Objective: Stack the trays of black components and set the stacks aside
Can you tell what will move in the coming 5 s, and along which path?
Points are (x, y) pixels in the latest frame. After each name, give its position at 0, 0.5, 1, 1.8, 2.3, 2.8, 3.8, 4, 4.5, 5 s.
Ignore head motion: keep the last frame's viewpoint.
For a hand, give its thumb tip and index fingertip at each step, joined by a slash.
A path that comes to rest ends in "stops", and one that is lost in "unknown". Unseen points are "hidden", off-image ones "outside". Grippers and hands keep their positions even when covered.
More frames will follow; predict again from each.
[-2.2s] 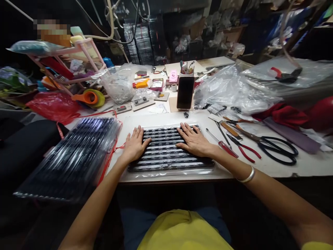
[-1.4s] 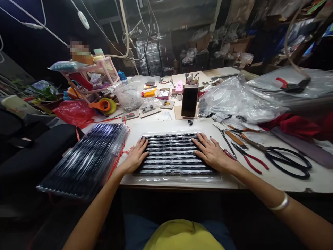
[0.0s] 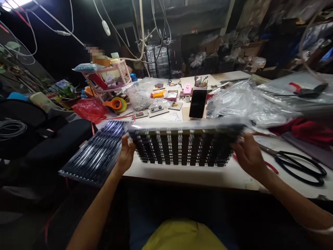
tray of black components: (183, 146) (181, 158) (181, 158) (181, 158) (181, 158) (181, 158) (181, 158) (180, 159) (185, 167) (185, 164)
clear ribbed plastic tray cover: (185, 127) (181, 157) (181, 157) (181, 157) (181, 157) (181, 157) (181, 157) (181, 157) (185, 165) (184, 162)
left hand: (134, 143)/(135, 136) (150, 140)/(147, 145) (177, 149)/(170, 136) (178, 149)/(172, 140) (179, 148)/(172, 143) (174, 148)/(172, 141) (171, 149)/(170, 138) (154, 151)/(154, 141) (153, 165)/(153, 156) (155, 153)/(158, 144)
right hand: (232, 144)/(228, 137) (205, 144)/(213, 150) (181, 147)/(181, 137) (181, 146)/(184, 134) (182, 147)/(183, 135) (181, 148)/(179, 141) (183, 148)/(179, 140) (203, 154)/(198, 145) (219, 167)/(213, 158) (176, 158)/(174, 144)

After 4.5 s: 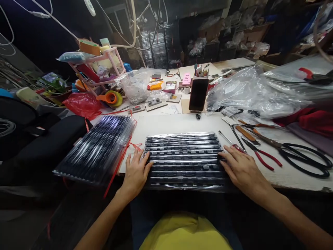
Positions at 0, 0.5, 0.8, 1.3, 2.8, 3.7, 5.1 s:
tray of black components: (184, 162) (184, 158) (182, 157) (185, 162) (185, 162) (181, 158) (183, 153)
clear ribbed plastic tray cover: (184, 160) (184, 157) (182, 156) (182, 141) (173, 136) (182, 156) (183, 151)
red-handled screwdriver: (235, 147) (235, 147) (235, 147) hidden (237, 142) (246, 143) (246, 143)
left hand: (151, 161)/(151, 152) (153, 149)/(155, 139) (151, 168)/(150, 150) (149, 176)/(142, 151) (145, 176)/(140, 150) (142, 157)/(143, 146) (172, 150)/(165, 134)
right hand: (220, 161)/(214, 151) (175, 153)/(173, 139) (208, 153)/(207, 141) (224, 142)/(209, 133) (235, 145)/(229, 142) (229, 150)/(225, 143) (193, 153)/(192, 136)

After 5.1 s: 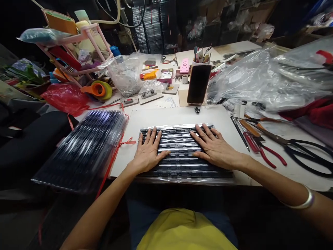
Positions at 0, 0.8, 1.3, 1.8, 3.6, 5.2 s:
tray of black components: (181, 153) (181, 153) (181, 153) (181, 153) outside outside
left hand: (168, 150)/(160, 131) (188, 148)/(179, 129) (169, 143)/(165, 128) (172, 146)/(167, 128) outside/(298, 247) outside/(329, 240)
right hand: (192, 152)/(190, 132) (216, 142)/(212, 130) (213, 139)/(210, 130) (201, 139)/(204, 128) outside unknown

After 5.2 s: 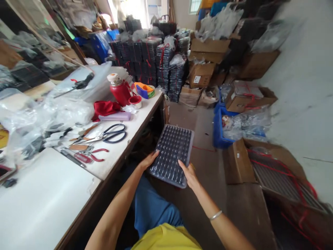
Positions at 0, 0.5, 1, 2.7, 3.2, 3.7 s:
left hand: (159, 149)/(162, 151) (132, 182)/(134, 173) unknown

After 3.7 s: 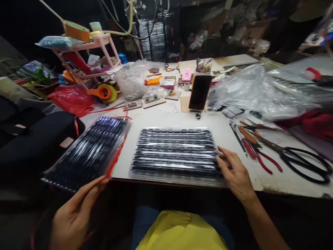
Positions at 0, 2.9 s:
clear ribbed plastic tray cover: (175, 151) (110, 140)
right hand: (217, 159)/(216, 148) (230, 162)/(221, 153)

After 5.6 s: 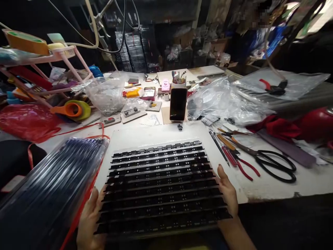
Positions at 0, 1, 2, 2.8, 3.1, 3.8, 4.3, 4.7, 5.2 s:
tray of black components: (161, 189) (166, 185) (163, 182) (168, 182) stops
red-handled pliers: (240, 161) (240, 161) (240, 161) (240, 161) (240, 161) (245, 166) (213, 193) (173, 211) (174, 210)
red-handled screwdriver: (228, 154) (228, 154) (228, 154) (228, 155) (232, 154) (245, 155) stops
small black component: hidden hidden (155, 160) (157, 161) (160, 160) (160, 159) (158, 171) (156, 176) (156, 176)
left hand: (99, 191)/(113, 177) (117, 185)/(119, 170) (95, 185)/(101, 176) (157, 159)/(160, 160) (162, 160)/(162, 163) (159, 158)/(161, 159) (156, 173)/(153, 176) (155, 180)/(151, 182) (155, 181)/(152, 183)
right hand: (215, 164)/(201, 160) (205, 166)/(206, 165) (211, 163)/(204, 158) (230, 158)/(231, 154) (233, 158)/(233, 153) (245, 171)/(244, 171) (218, 191)/(210, 199) (181, 207)/(179, 237) (180, 205)/(181, 233)

